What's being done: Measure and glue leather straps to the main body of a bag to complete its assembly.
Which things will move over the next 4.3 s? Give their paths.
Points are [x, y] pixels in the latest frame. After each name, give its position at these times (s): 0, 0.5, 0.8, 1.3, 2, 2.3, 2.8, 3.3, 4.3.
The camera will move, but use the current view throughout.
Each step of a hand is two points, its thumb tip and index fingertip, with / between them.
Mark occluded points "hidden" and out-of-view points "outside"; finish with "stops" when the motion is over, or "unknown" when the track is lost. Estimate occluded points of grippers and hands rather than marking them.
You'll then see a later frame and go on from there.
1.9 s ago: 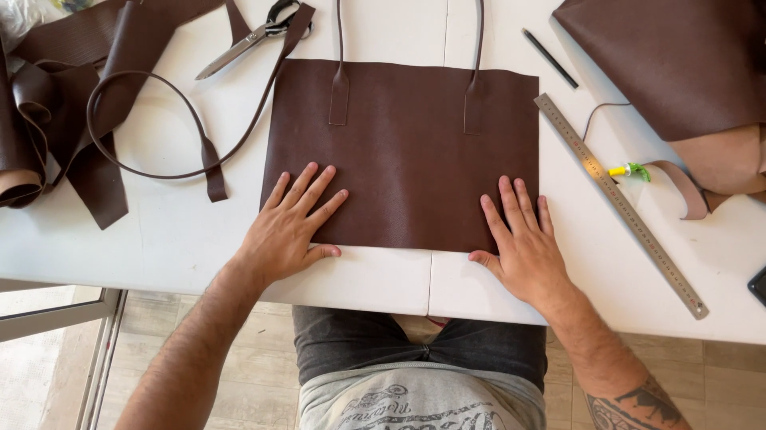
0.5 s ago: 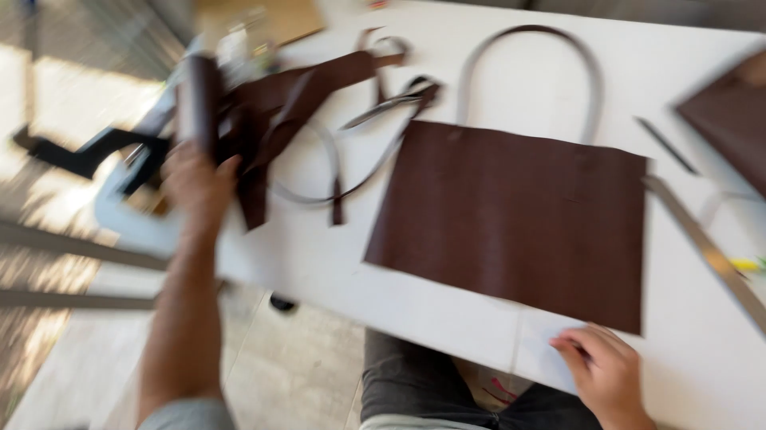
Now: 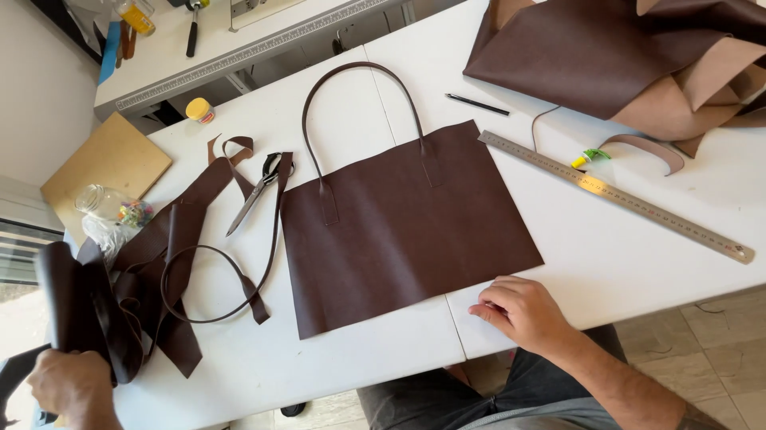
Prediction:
plain brown leather panel: [72, 305] outside [278, 230] [443, 271] [407, 320] [429, 303] [387, 307] [420, 293] [462, 337]
left hand: [77, 363]/[65, 369] outside [278, 332]/[277, 345] [457, 385]/[462, 340] [422, 362]/[388, 305] [431, 352]/[382, 311] [444, 363]/[434, 310] [449, 366]/[447, 329] [418, 388]/[417, 339]
right hand: [469, 309]/[489, 313] [474, 309]/[489, 310] [475, 311]/[483, 313] [490, 292]/[478, 273] [491, 337]/[471, 298] [527, 281]/[521, 265] [468, 307]/[444, 304] [496, 305]/[488, 303] [524, 319]/[523, 301]

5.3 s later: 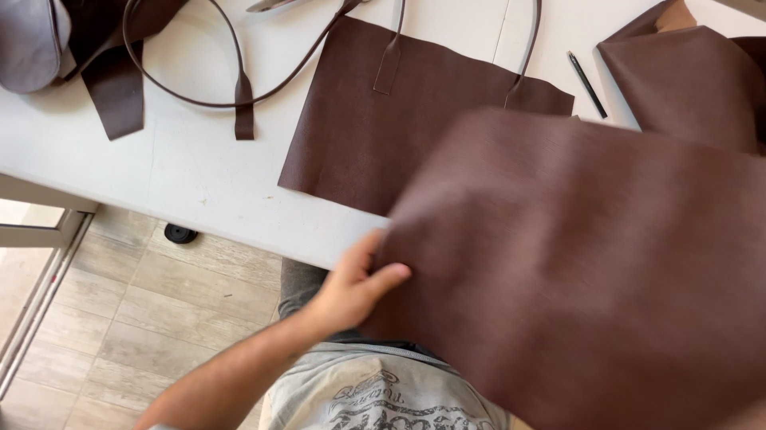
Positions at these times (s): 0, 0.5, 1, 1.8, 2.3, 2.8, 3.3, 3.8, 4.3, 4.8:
plain brown leather panel: [574, 269] [445, 127] [441, 135] [447, 141] stops
green glue tube: [647, 202] [647, 202] [647, 202] [647, 202] [700, 266] [516, 277] [516, 275] [500, 269] [461, 250] [459, 227]
yellow glue cap: [630, 198] [630, 198] [630, 198] [630, 198] [690, 250] [533, 271] [534, 275] [491, 278] [472, 253] [468, 227]
left hand: [405, 268]/[409, 234] [320, 118]/[298, 63] [308, 141]/[308, 110] [320, 142]/[316, 133] [246, 102]/[272, 81] [490, 286]/[503, 260] [508, 283]/[514, 259] [490, 272]/[482, 269] [456, 249]/[460, 247] [456, 228]/[460, 236]
right hand: outside [588, 128]/[607, 128] [561, 168]/[572, 153] unknown

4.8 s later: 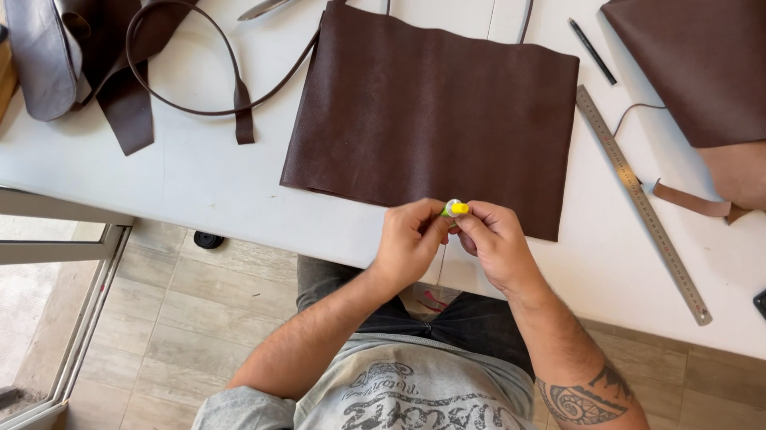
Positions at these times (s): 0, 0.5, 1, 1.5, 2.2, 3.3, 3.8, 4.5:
green glue tube: [451, 209] [457, 208] [461, 217] [467, 223] [458, 236] [392, 256] [443, 232] [437, 234]
yellow glue cap: [461, 208] [440, 195] [450, 206] [454, 211] [441, 227] [364, 244] hidden hidden
loose brown leather handle strap: [191, 110] [191, 110] [191, 110] [191, 110] [191, 110] [191, 110] [191, 110] [235, 79]
left hand: [450, 210]/[454, 218] [452, 213]/[457, 224] [456, 232]/[456, 238] [459, 229]/[451, 252] [418, 222]/[427, 211] [365, 230]/[368, 242] [193, 130]/[197, 141] [213, 76]/[226, 78]
right hand: [458, 212]/[453, 231] [450, 225]/[442, 191] [463, 222]/[451, 197] [467, 234]/[455, 206] [458, 249]/[453, 216] [394, 269]/[389, 247] [451, 236]/[438, 221] [442, 238]/[429, 227]

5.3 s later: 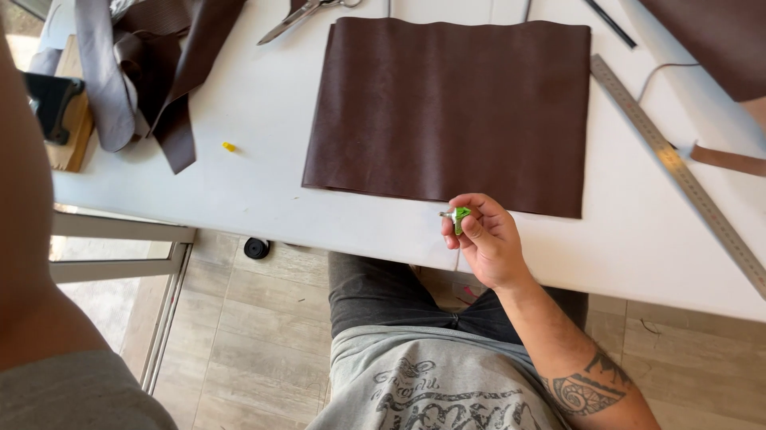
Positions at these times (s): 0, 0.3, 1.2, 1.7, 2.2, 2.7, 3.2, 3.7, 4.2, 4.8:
green glue tube: [460, 217] [618, 246] [648, 246] [636, 246] [630, 243] [644, 243] [651, 241] [643, 246] [648, 242] [643, 250]
loose brown leather handle strap: [344, 113] [399, 120] [419, 180] [415, 185] [426, 186] [421, 188] [422, 177] [421, 173] [398, 182] [397, 183]
left hand: [448, 71]/[451, 74] [600, 192]/[588, 194] [597, 249]/[617, 236] [577, 254]/[620, 221] [595, 235]/[632, 216] [593, 229]/[610, 238] [588, 251]/[619, 232] [600, 239]/[626, 222] [585, 255]/[590, 228] [595, 238]/[598, 236]
right hand: [467, 221]/[456, 205] [629, 247]/[609, 225] [657, 239]/[640, 237] [639, 245]/[630, 241] [636, 239]/[625, 237] [653, 232]/[642, 231] [662, 233]/[656, 225] [648, 242]/[642, 237] [650, 238]/[649, 236] [645, 250]/[644, 238]

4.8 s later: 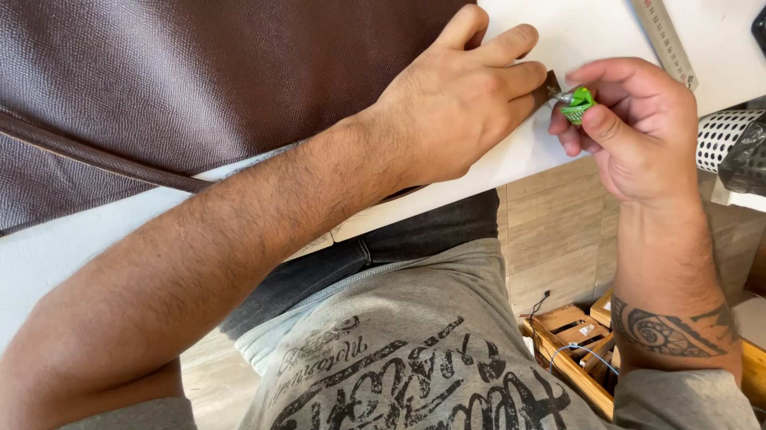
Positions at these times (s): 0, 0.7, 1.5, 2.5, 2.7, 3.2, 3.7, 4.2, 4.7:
green glue tube: [577, 104] [570, 99] [556, 107] [567, 102] [542, 117] [554, 110] [567, 93] [570, 86] [566, 78]
left hand: [515, 114]/[517, 105] [486, 121]/[513, 104] [495, 151]/[529, 93] [496, 152]/[527, 89] [496, 150]/[532, 89] [494, 153]/[528, 92] [494, 153]/[531, 93] [494, 155]/[523, 91] [492, 155]/[516, 99]
right hand: [585, 110]/[572, 77] [570, 96]/[565, 82] [555, 100]/[545, 95] [563, 101]/[576, 93] [550, 111]/[562, 104] [554, 112]/[565, 106] [568, 97]/[576, 91] [576, 83]/[584, 77] [575, 77]/[582, 72]

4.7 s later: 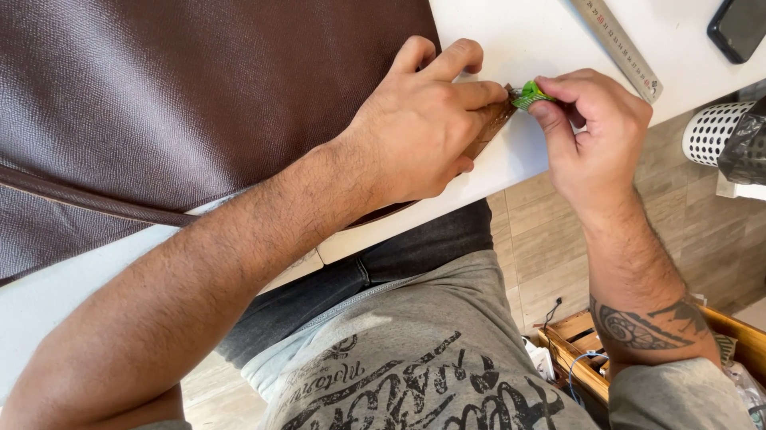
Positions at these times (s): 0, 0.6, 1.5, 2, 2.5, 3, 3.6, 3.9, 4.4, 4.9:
green glue tube: [528, 94] [518, 108] [525, 92] [526, 92] [529, 102] [535, 109] [516, 121] [517, 124] [526, 123] [515, 135]
left hand: [467, 170]/[484, 117] [467, 170]/[479, 117] [468, 165]/[484, 112] [466, 167]/[486, 109] [465, 165]/[486, 105] [466, 165]/[490, 105] [468, 163]/[495, 103] [465, 179]/[493, 106] [464, 187]/[474, 117] [476, 134]/[477, 121]
right hand: [536, 93]/[541, 87] [527, 99]/[530, 92] [528, 91]/[532, 85] [533, 89]/[536, 84] [535, 100]/[535, 94] [532, 106]/[538, 102] [518, 120]/[524, 116] [519, 123]/[525, 110] [513, 124]/[538, 111] [493, 142]/[521, 124]

